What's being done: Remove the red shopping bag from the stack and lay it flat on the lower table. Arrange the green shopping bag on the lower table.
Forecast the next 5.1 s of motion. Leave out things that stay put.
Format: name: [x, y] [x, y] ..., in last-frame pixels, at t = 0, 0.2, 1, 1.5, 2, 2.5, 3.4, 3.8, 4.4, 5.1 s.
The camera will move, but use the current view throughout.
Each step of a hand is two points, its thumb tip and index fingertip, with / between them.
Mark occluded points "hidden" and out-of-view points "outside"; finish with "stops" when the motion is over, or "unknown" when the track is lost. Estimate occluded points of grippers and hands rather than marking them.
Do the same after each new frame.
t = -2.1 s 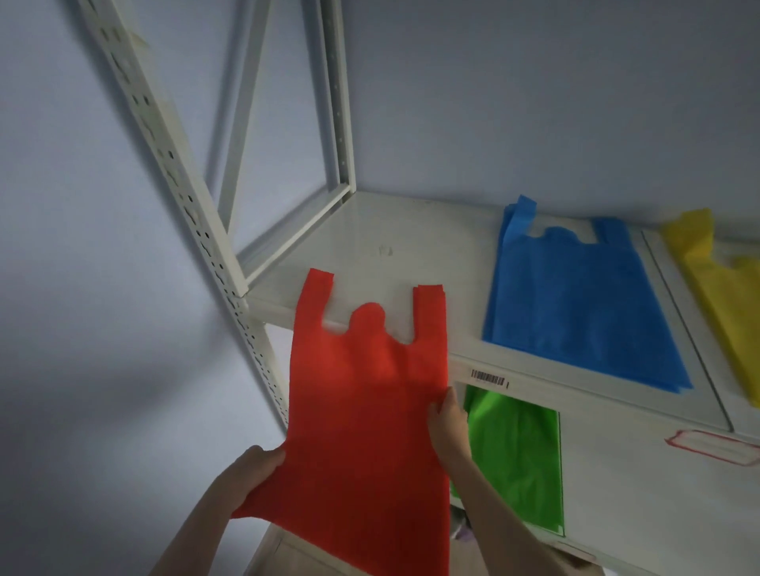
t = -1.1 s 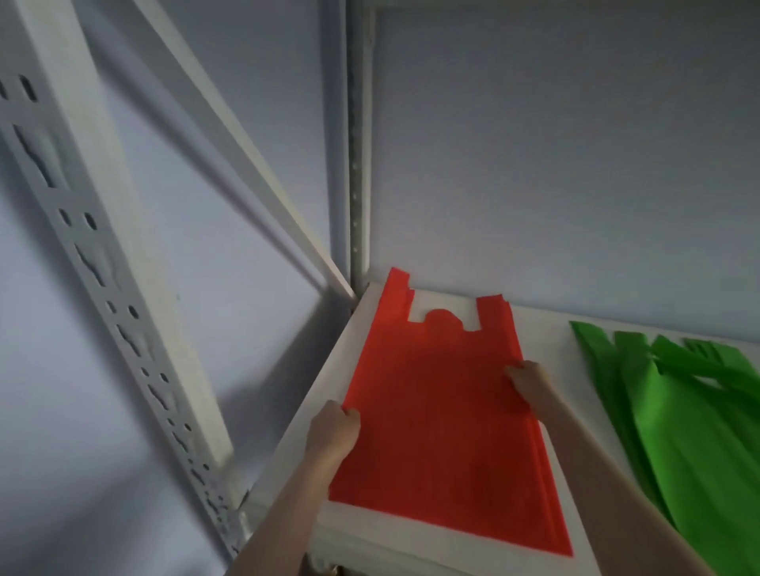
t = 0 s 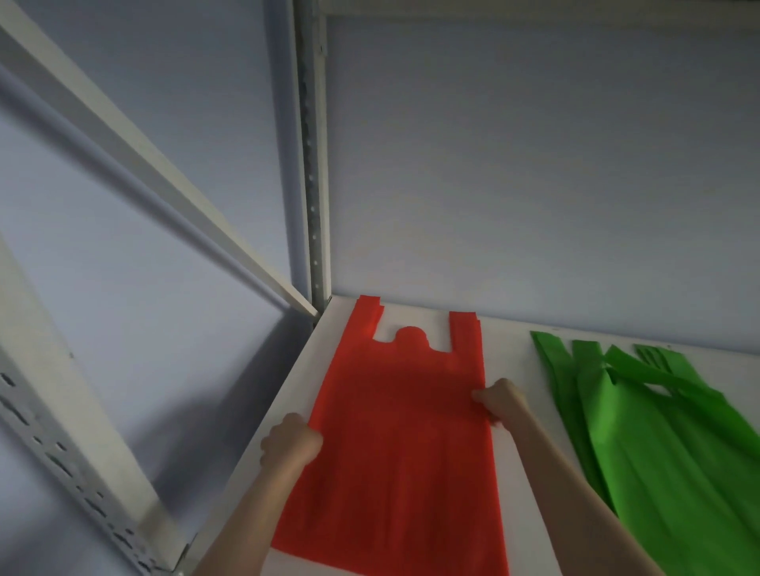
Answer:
green shopping bag: [671, 457] [671, 457] [671, 457] [671, 457] [671, 457] [666, 467] [653, 463] [658, 471] [663, 483] [652, 485]
left hand: [307, 446]/[298, 441] [309, 443]/[292, 433] [318, 485]/[308, 468] [310, 468]/[309, 464] [404, 448]/[388, 424] [603, 426]/[562, 421] [601, 385]/[599, 411] [612, 367]/[603, 355] [615, 361]/[585, 339] [596, 381]/[557, 366]
right hand: [479, 396]/[488, 406] [486, 400]/[487, 405] [482, 406]/[483, 385] [480, 406]/[484, 384] [716, 424]/[705, 440] [693, 390]/[695, 377] [710, 404]/[742, 424] [732, 450]/[748, 459] [746, 451]/[757, 447] [742, 452]/[756, 445]

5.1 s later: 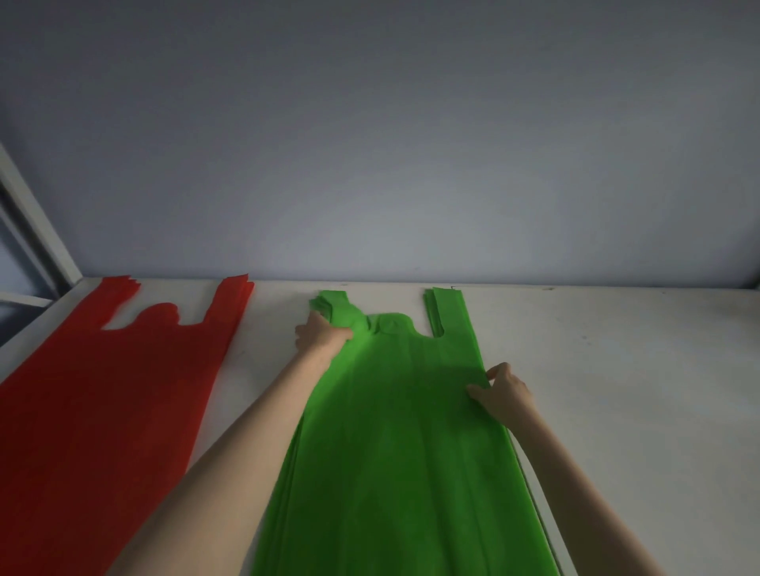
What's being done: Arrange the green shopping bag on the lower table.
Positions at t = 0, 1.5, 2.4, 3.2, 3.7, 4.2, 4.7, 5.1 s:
green shopping bag: [398, 430] [397, 430] [402, 433] [401, 435] [405, 438] [406, 451] stops
left hand: [349, 336]/[320, 325] [334, 330]/[308, 335] [319, 367]/[302, 351] [312, 444]/[285, 435] [299, 501]/[286, 458] outside/[303, 512] outside/[313, 541] outside/[316, 556]
right hand: [470, 383]/[490, 373] [468, 385]/[490, 374] [481, 382]/[485, 378] [478, 363]/[477, 362] [480, 371]/[483, 361] [496, 411]/[492, 398] [492, 424]/[495, 400] [479, 410]/[492, 394]

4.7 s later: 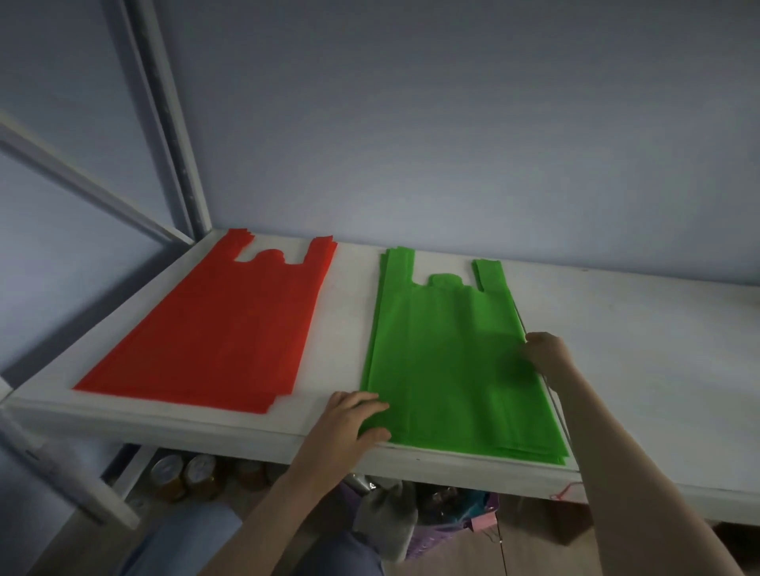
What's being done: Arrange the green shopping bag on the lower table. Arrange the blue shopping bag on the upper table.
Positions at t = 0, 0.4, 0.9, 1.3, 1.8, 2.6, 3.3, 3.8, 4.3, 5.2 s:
left hand: [393, 424]/[392, 390] [398, 416]/[396, 394] [335, 321]/[339, 317] [328, 291]/[340, 293] [185, 6]/[235, 94] outside outside outside outside outside
right hand: [523, 352]/[527, 340] [514, 344]/[525, 337] [479, 323]/[481, 312] [499, 313]/[479, 305] [629, 90]/[566, 159] outside outside outside outside outside

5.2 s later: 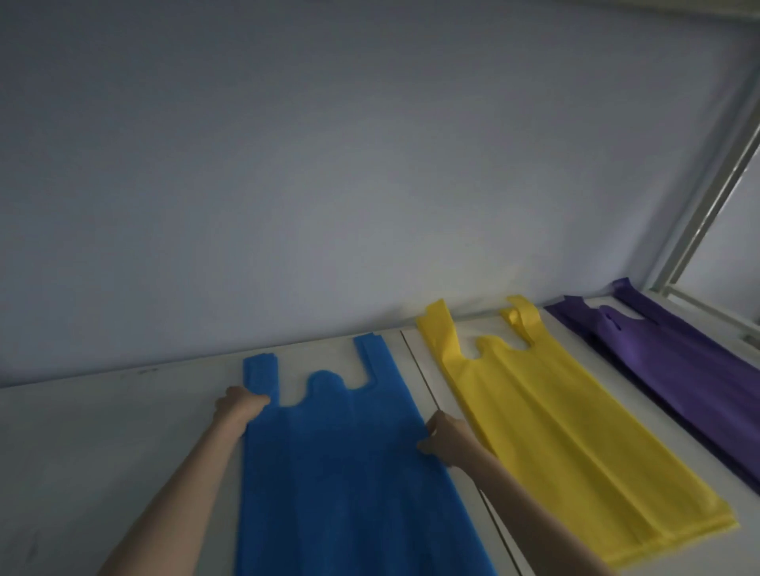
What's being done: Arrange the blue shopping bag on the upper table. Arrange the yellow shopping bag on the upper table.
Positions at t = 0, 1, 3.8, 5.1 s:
blue shopping bag: [344, 477] [347, 483] [328, 455] [328, 455]
left hand: [266, 400]/[240, 402] [254, 455]/[241, 467] unknown
right hand: [418, 439]/[426, 433] [422, 423]/[421, 413] unknown

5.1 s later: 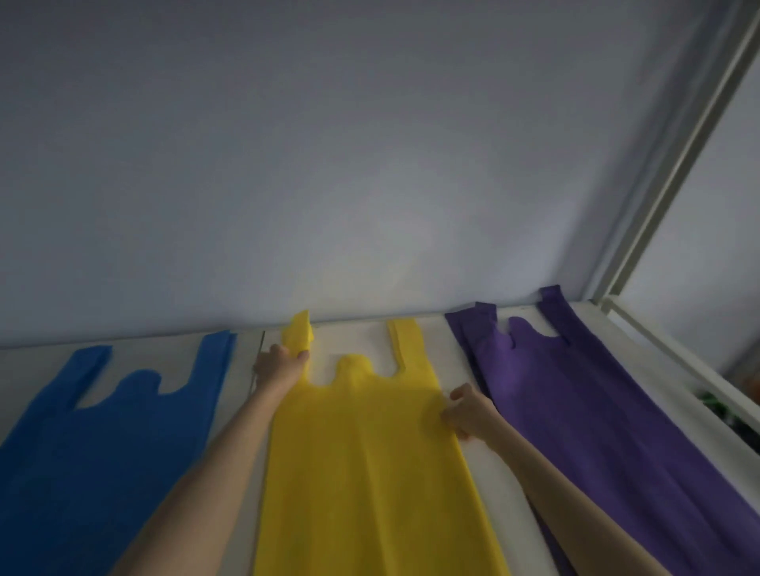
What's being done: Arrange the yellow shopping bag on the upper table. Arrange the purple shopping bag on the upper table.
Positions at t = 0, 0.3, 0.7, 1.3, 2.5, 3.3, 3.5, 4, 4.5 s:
purple shopping bag: [588, 428] [588, 428] [588, 428] [588, 428] [588, 428] [568, 417] [575, 425] [579, 426] [569, 423]
left hand: [306, 351]/[284, 362] [318, 344]/[282, 350] [318, 340]/[300, 346] [295, 366]/[276, 367] [308, 412]/[289, 392] [553, 490]/[501, 458] [550, 516]/[524, 494] [549, 502]/[519, 491] [535, 499]/[514, 486]
right hand: [445, 413]/[452, 396] [445, 434]/[448, 413] [443, 437]/[446, 414] [443, 437]/[447, 415] [461, 392]/[453, 385] [592, 361]/[597, 357] [597, 372]/[615, 371] [596, 352]/[618, 362] [586, 346]/[592, 351]

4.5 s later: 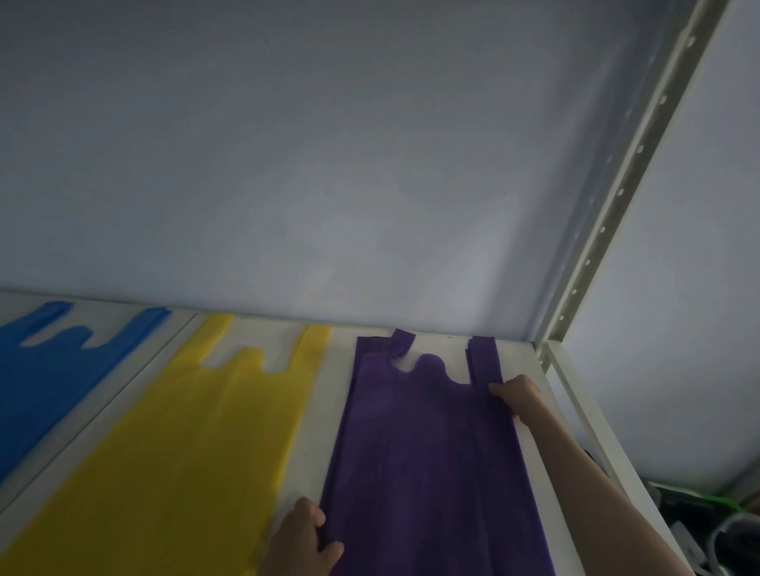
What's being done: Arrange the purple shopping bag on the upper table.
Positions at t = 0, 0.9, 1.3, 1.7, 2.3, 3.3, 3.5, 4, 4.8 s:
purple shopping bag: [427, 463] [429, 466] [420, 466] [426, 465] [423, 482] [430, 485] [431, 485] [428, 486] [427, 479]
left hand: [340, 527]/[321, 507] [354, 466]/[336, 450] [392, 340]/[368, 363] [402, 357]/[393, 371] [395, 366]/[370, 369] [403, 413]/[407, 385] [431, 421]/[427, 412] [358, 401]/[384, 366] [363, 371]/[370, 373]
right hand: [490, 389]/[503, 397] [496, 396]/[500, 398] [502, 441]/[516, 429] [506, 459]/[516, 438] stops

